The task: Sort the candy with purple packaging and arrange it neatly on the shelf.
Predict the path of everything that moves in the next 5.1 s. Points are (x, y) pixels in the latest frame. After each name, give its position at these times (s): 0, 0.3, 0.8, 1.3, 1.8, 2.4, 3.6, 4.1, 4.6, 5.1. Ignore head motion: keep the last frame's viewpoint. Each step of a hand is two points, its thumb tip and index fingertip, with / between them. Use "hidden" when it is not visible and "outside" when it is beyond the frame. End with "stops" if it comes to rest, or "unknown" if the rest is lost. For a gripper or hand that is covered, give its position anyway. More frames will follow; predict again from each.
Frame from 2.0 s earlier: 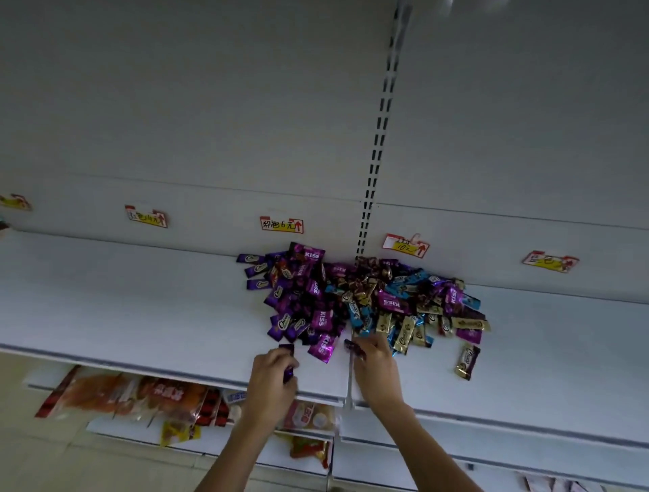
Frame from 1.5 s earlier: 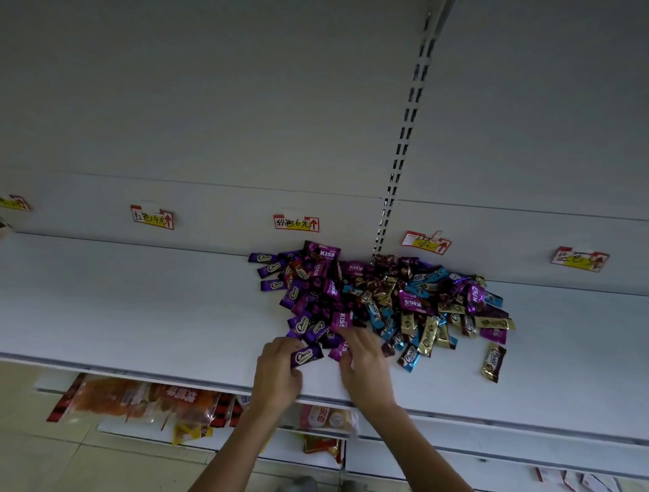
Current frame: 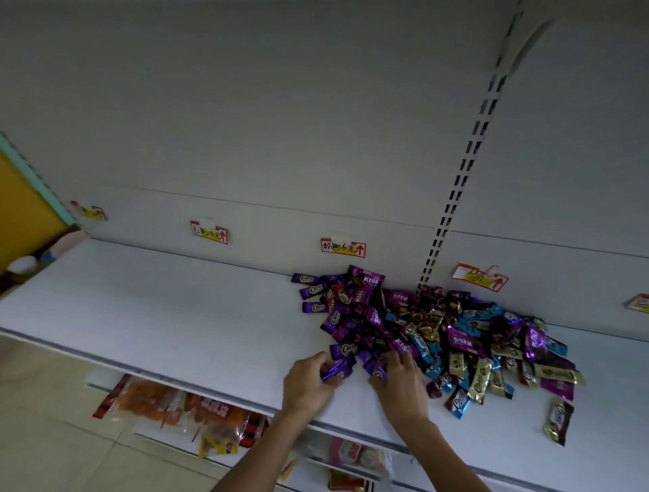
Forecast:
bunch of purple candy bars: (338, 369) (330, 369) (339, 356) (342, 358) (341, 358) (197, 427) outside (24, 288) (41, 284) (39, 271)
bunch of purple candy bars: (373, 367) (367, 367) (377, 368) (373, 366) (388, 364) (297, 372) (13, 294) (51, 275) (66, 278) (58, 260)
left hand: (344, 373)/(337, 368) (337, 368)/(331, 366) (341, 365)/(343, 353) (350, 365)/(342, 359) (346, 365)/(345, 354) (202, 429)/(206, 410) outside (25, 290)/(25, 288) (38, 293)/(43, 276) (32, 272)/(44, 260)
right hand: (371, 373)/(385, 351) (372, 373)/(374, 350) (376, 376)/(380, 373) (367, 374)/(374, 356) (384, 365)/(396, 364) (299, 376)/(297, 370) (28, 304)/(29, 298) (66, 285)/(67, 283) (79, 297)/(101, 275) (78, 283)/(92, 267)

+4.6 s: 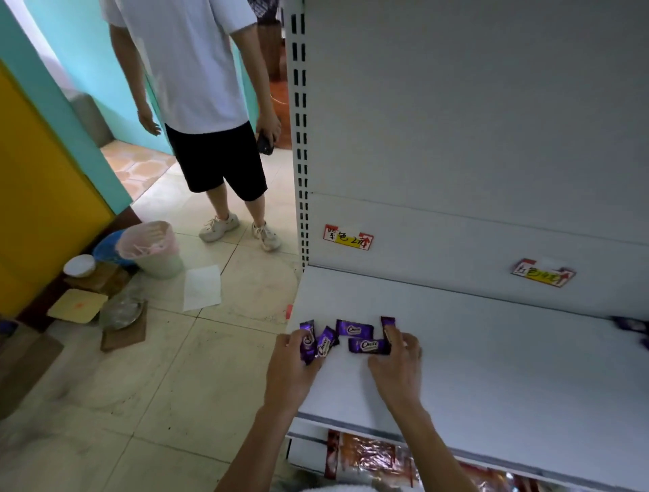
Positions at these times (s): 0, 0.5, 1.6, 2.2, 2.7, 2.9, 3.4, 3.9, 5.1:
bunch of purple candy bars: (316, 342) (336, 331) stops
bunch of purple candy bars: (367, 337) (360, 314) stops
left hand: (323, 356)/(309, 329) (330, 333)/(329, 312) outside outside outside outside outside outside outside
right hand: (375, 358)/(385, 326) (385, 344)/(391, 319) outside outside outside outside outside outside outside

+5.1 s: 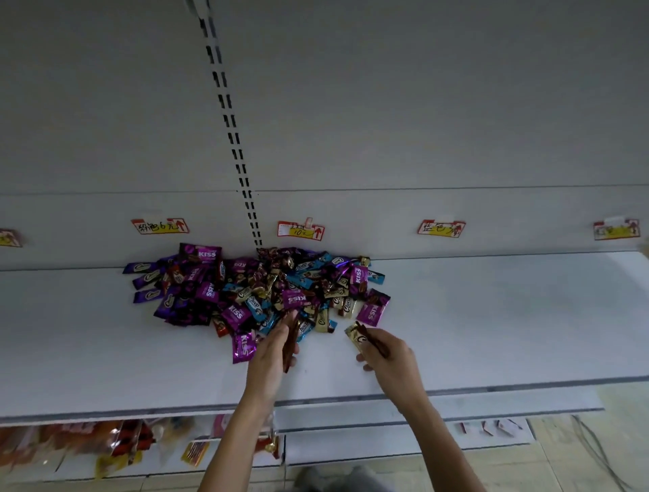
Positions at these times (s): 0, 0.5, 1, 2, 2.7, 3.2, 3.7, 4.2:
bunch of gold candy bars: (291, 343) (400, 359) (603, 450) (639, 312) (612, 285) (603, 293) stops
bunch of gold candy bars: (364, 339) (509, 396) outside outside outside outside outside hidden
left hand: (284, 327)/(299, 323) (397, 369)/(403, 351) (592, 451)/(619, 439) (633, 311)/(647, 304) (615, 288)/(614, 281) (624, 299)/(617, 287) outside outside
right hand: (366, 341)/(356, 330) (502, 396)/(499, 386) outside outside outside outside outside outside

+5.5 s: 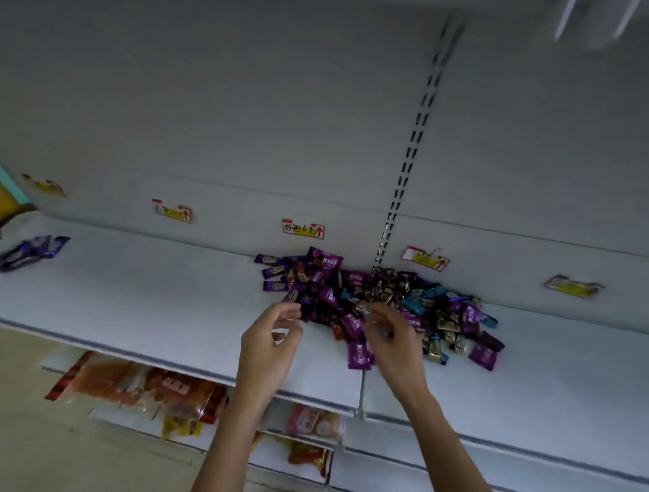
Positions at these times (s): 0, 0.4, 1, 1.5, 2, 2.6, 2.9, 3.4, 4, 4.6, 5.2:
bunch of blue candy bars: hidden (402, 366) (404, 358) (410, 360) (384, 330) (382, 333) (385, 332) (375, 335) (376, 330) (378, 324) (453, 448)
bunch of blue candy bars: hidden hidden (432, 362) (427, 357) (426, 352) (425, 341) (421, 341) (418, 337) (428, 346) (450, 350) outside
left hand: (300, 322)/(305, 308) (395, 361)/(398, 351) (398, 348)/(399, 326) (405, 348)/(408, 333) (380, 322)/(383, 307) (394, 334)/(380, 328) (386, 331)/(378, 317) (368, 333)/(373, 310) (362, 338)/(370, 317) (391, 317)/(395, 324) (467, 450)/(463, 467)
right hand: (367, 324)/(363, 305) (427, 353)/(417, 337) (418, 355)/(427, 355) (426, 365)/(430, 345) (440, 361)/(436, 343) (422, 343)/(422, 328) (413, 346)/(424, 332) (414, 338)/(420, 328) (424, 346)/(422, 340) (443, 349)/(439, 338) outside

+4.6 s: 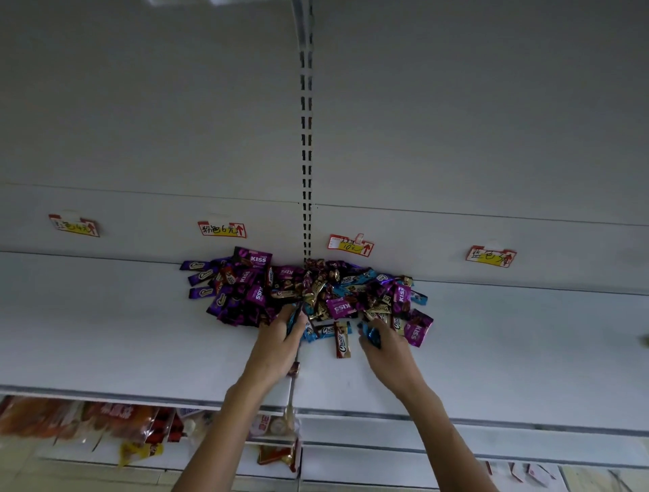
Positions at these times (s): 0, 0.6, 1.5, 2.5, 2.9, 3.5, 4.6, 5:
bunch of blue candy bars: (293, 320) (363, 432) (530, 390) (485, 319) stops
bunch of blue candy bars: (370, 334) outside outside (515, 327) stops
left hand: (305, 310)/(311, 316) (376, 432)/(372, 450) (541, 389)/(544, 374) (490, 333)/(483, 310) (518, 340)/(505, 320) outside (241, 398)/(239, 374) (283, 379)/(283, 357)
right hand: (362, 334)/(360, 323) outside/(481, 484) (634, 402)/(636, 414) (529, 326)/(514, 308) (561, 335)/(551, 314) (473, 438)/(472, 420) (303, 379)/(300, 349) (296, 379)/(289, 352)

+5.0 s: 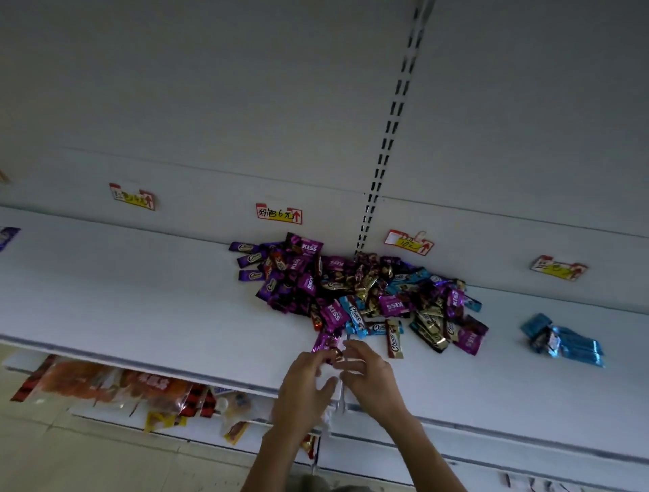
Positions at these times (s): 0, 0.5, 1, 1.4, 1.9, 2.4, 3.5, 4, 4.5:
bunch of blue candy bars: (354, 317) (340, 341) (340, 338) (338, 318) (335, 307) (353, 308) (352, 303) (319, 302) (329, 345)
bunch of blue candy bars: (376, 328) (354, 350) (413, 329) (390, 324) (391, 300) (413, 286) (396, 289) (409, 315) (481, 412)
magenta KISS candy packet: (396, 304) (396, 304) (396, 304) (392, 304) (383, 314) (386, 358) stops
left hand: (336, 373)/(337, 351) (348, 350)/(347, 328) (361, 355)/(343, 334) (341, 325)/(339, 307) (337, 311)/(339, 307) (363, 312)/(351, 297) (352, 307)/(344, 293) (340, 298)/(339, 304) (346, 346)/(338, 355)
right hand: (348, 374)/(341, 346) (367, 355)/(346, 337) (381, 339)/(379, 338) (383, 335)/(393, 316) (389, 300)/(388, 289) (405, 285)/(407, 295) (393, 293)/(391, 290) (403, 307)/(405, 315) (483, 392)/(484, 412)

